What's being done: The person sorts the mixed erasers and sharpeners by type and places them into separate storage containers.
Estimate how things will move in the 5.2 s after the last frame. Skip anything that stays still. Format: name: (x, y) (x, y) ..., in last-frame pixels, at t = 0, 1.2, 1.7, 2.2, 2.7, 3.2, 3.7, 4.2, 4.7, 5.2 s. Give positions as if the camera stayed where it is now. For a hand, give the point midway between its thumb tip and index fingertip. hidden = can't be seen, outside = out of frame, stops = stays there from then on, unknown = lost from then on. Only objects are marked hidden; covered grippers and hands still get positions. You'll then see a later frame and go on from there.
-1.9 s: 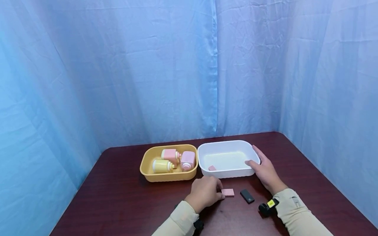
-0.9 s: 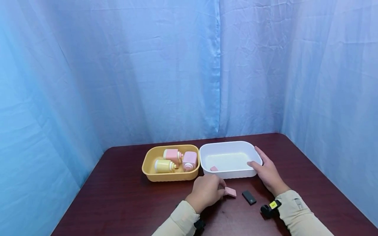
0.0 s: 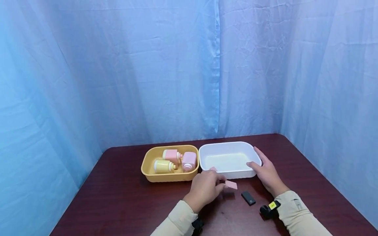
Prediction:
pink eraser: (232, 185) (225, 175) (224, 174) (222, 171) (219, 167) (219, 161) (218, 159) (218, 161) stops
left hand: (230, 183) (223, 173) (223, 171) (221, 169) (218, 166) (218, 160) (216, 159) (218, 160) stops

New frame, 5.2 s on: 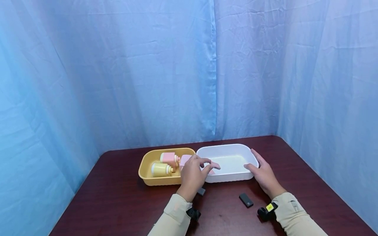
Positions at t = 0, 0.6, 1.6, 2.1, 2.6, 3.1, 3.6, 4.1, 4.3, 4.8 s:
pink eraser: (215, 165) (213, 166) (211, 167) (211, 167) hidden hidden hidden (206, 172) stops
left hand: (217, 164) (216, 165) (214, 162) (214, 162) (214, 162) (214, 162) (211, 165) (205, 169) (203, 172) (202, 180)

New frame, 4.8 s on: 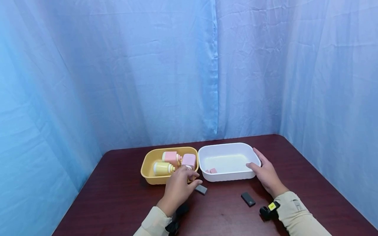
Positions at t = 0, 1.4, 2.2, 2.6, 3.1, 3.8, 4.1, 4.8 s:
gray eraser: (201, 189) (207, 192) (211, 195) (213, 195) (215, 197) (221, 195) (222, 193) (222, 189)
left hand: (203, 179) (207, 196) (213, 198) (213, 198) (216, 199) (223, 194) (224, 191) (224, 188)

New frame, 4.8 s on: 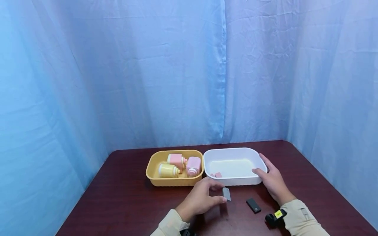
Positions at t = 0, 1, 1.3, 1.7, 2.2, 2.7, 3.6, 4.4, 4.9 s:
gray eraser: (227, 194) (230, 187) (230, 182) (228, 172) (225, 162) (225, 163) (222, 161) (221, 164) (222, 165)
left hand: (229, 193) (232, 186) (232, 180) (230, 170) (227, 161) (227, 161) (224, 160) (223, 162) (224, 163)

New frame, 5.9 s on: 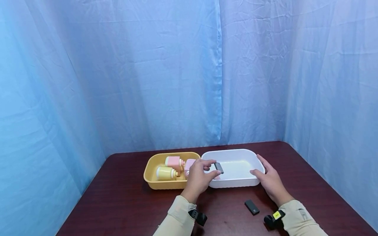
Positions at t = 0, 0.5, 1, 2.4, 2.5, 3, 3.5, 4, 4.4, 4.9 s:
gray eraser: (219, 168) (219, 169) (219, 169) (216, 177) hidden hidden hidden hidden hidden hidden
left hand: (221, 166) (222, 166) (221, 167) (221, 166) (220, 166) (225, 169) (235, 175) (243, 185) (247, 193) (250, 199)

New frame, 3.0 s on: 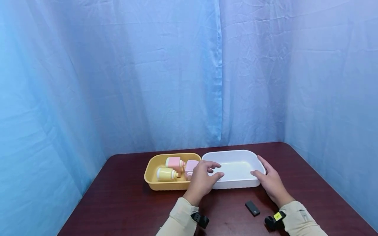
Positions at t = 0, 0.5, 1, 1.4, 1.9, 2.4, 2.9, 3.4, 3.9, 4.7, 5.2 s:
black eraser: (253, 208) (253, 208) (253, 208) (253, 208) (253, 208) (253, 208) (253, 208) (253, 213) (254, 215) (249, 209) (247, 202)
left hand: (225, 170) (235, 176) (244, 186) (248, 193) (251, 200) (251, 208) (252, 209) (251, 212) (251, 214) (246, 207) (245, 200)

